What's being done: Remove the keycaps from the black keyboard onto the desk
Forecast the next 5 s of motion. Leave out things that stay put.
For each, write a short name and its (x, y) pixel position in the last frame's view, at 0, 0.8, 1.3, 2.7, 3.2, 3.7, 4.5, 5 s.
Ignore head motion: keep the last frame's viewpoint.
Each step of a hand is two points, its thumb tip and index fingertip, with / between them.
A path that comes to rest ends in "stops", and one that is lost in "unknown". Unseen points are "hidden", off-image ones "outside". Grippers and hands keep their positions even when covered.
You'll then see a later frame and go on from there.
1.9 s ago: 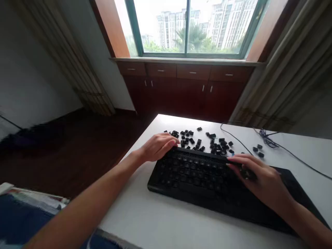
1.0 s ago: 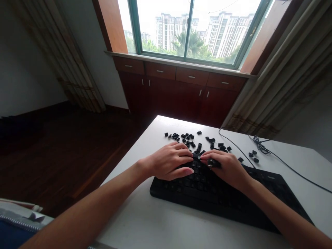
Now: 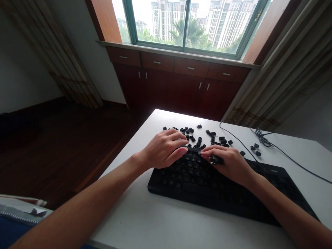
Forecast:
black multi-bit screwdriver: (216, 160) (222, 161) (222, 160) (214, 159) (233, 145) (207, 136) (211, 136) (214, 135)
left hand: (186, 150)/(190, 146) (184, 149)/(189, 146) (184, 147)/(189, 146) (183, 147)/(188, 147) (183, 147)/(189, 147) (179, 139)/(185, 143) (171, 128)/(176, 132) (173, 129)/(177, 134)
right hand: (211, 160)/(202, 158) (212, 160)/(206, 159) (214, 161)/(207, 160) (210, 160)/(202, 157) (211, 141)/(219, 152) (191, 130)/(200, 149) (196, 127)/(206, 146) (198, 127)/(208, 146)

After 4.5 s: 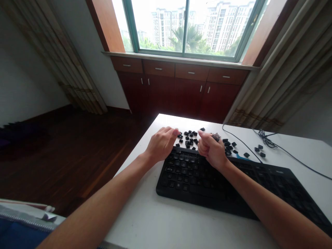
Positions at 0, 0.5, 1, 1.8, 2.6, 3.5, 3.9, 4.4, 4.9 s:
black multi-bit screwdriver: (215, 138) (218, 137) (214, 139) (209, 140) (206, 139) (211, 136) (209, 137) stops
black keycap: hidden hidden hidden hidden (194, 136) (174, 134) (172, 138) (175, 142) (174, 141)
left hand: (177, 131)/(180, 135) (178, 133)/(181, 138) (178, 134)/(180, 139) (184, 147)/(180, 144) (191, 141)/(199, 136) (175, 141)/(177, 136) (173, 144)/(174, 139) (175, 146)/(176, 141) (192, 146)/(190, 139)
right hand: (200, 131)/(211, 148) (202, 130)/(212, 148) (198, 133)/(207, 149) (201, 141)/(200, 139) (199, 142)/(202, 142) (202, 140)/(199, 138) (201, 142)/(201, 138) (201, 142)/(199, 139) (200, 141)/(197, 134)

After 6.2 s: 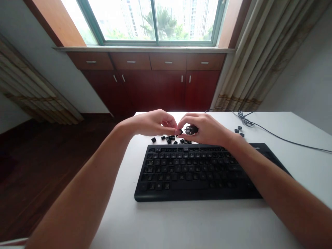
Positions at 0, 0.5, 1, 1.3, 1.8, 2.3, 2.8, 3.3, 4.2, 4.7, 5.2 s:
left hand: (180, 134)/(174, 134) (180, 136)/(177, 134) (181, 139)/(175, 136) (182, 139)/(177, 136) (182, 140)/(178, 137) (183, 141)/(178, 138) (182, 143)/(178, 139) (182, 144)/(179, 139) (181, 139)/(182, 140) (183, 135)/(182, 138) (175, 153)/(180, 147)
right hand: (182, 136)/(179, 130) (186, 136)/(181, 130) (188, 134)/(182, 129) (187, 135)/(182, 131) (186, 138)/(183, 132) (187, 138)/(182, 133) (188, 137)/(183, 133) (188, 137)/(183, 133) (187, 137)/(183, 133) (190, 134)/(186, 133) (189, 136)/(184, 133)

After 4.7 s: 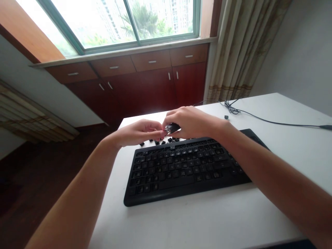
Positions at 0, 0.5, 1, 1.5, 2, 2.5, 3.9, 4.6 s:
black multi-bit screwdriver: (173, 128) (173, 129) (222, 147) (218, 161) (218, 161) (218, 162) (218, 160) (225, 148)
left hand: (164, 135)/(166, 137) (159, 154)/(164, 147) (160, 155)/(163, 150) (158, 150)/(159, 147) (152, 144)/(152, 141) (141, 138)/(143, 132) stops
right hand: (170, 133)/(167, 132) (170, 135)/(165, 133) (210, 147)/(206, 142) (208, 159)/(201, 154) (208, 160)/(200, 155) (207, 160)/(201, 154) (206, 159)/(201, 154) (210, 146)/(207, 140)

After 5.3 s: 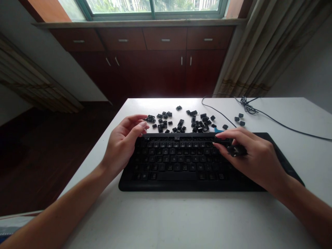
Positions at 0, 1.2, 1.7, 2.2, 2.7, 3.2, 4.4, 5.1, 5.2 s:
black multi-bit screwdriver: (238, 150) (250, 140) (242, 145) (234, 153) (239, 165) (244, 170) (243, 168) (238, 170) (238, 170)
right hand: (220, 146)/(218, 138) (231, 135)/(230, 127) (224, 142)/(222, 134) (223, 151)/(215, 143) (229, 161)/(220, 163) (230, 164)/(222, 166) (225, 172)/(216, 153) (224, 176)/(217, 155) (223, 176)/(216, 155)

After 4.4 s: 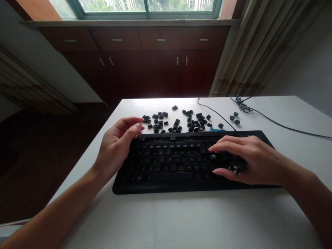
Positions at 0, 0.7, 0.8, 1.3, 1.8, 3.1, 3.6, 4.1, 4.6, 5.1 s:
black multi-bit screwdriver: (238, 167) (234, 169) (233, 168) (233, 169) (233, 170) (236, 166) (231, 165) (210, 216) (213, 190) (214, 185)
left hand: (142, 125)/(142, 121) (142, 125)/(143, 121) (142, 125)/(143, 120) (143, 125)/(143, 121) (142, 126)/(142, 120) (143, 126)/(143, 122) (161, 156)/(167, 145) (178, 196)/(190, 194) (169, 184)/(185, 183) (169, 175)/(181, 171)
right hand: (220, 171)/(212, 153) (219, 175)/(212, 154) (219, 175)/(212, 154) (218, 175)/(213, 156) (219, 175)/(214, 157) (222, 162)/(216, 158) (215, 158)/(210, 154) (193, 199)/(190, 191) (191, 247)/(195, 239) (195, 245)/(202, 235)

